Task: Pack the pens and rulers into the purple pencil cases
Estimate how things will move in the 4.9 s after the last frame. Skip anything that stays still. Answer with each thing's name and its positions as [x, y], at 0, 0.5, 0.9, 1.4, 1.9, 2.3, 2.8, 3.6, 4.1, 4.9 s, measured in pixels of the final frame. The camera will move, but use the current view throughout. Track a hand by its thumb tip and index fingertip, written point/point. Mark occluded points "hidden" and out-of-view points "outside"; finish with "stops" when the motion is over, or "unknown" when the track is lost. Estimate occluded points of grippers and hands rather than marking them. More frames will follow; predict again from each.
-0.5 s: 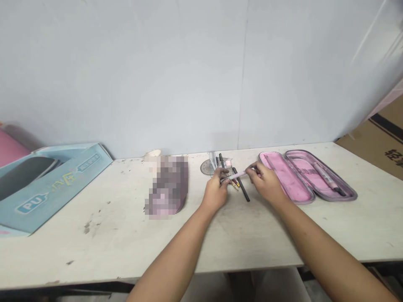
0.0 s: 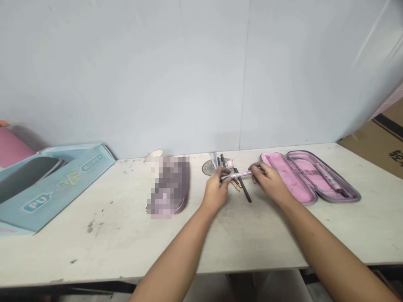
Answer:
white pen with pink end: [239, 174] [238, 174] [239, 174] [241, 174] [246, 161] [256, 172] [256, 175] [291, 157] [331, 176] [317, 181]
left hand: [229, 178]/[230, 173] [228, 177]/[228, 171] [230, 177]/[231, 172] [230, 177]/[234, 170] [232, 173]/[233, 166] [231, 172]/[232, 173] [246, 188]/[245, 188] [284, 164]/[287, 165] [328, 189]/[320, 180] [216, 176]/[214, 172]
right hand: [251, 169]/[250, 173] [250, 170]/[250, 175] [249, 171]/[248, 173] [250, 171]/[250, 175] [257, 165]/[255, 178] [249, 175]/[251, 172] [266, 158]/[270, 158] [285, 154]/[280, 158] [320, 168]/[324, 170] [220, 162]/[222, 161]

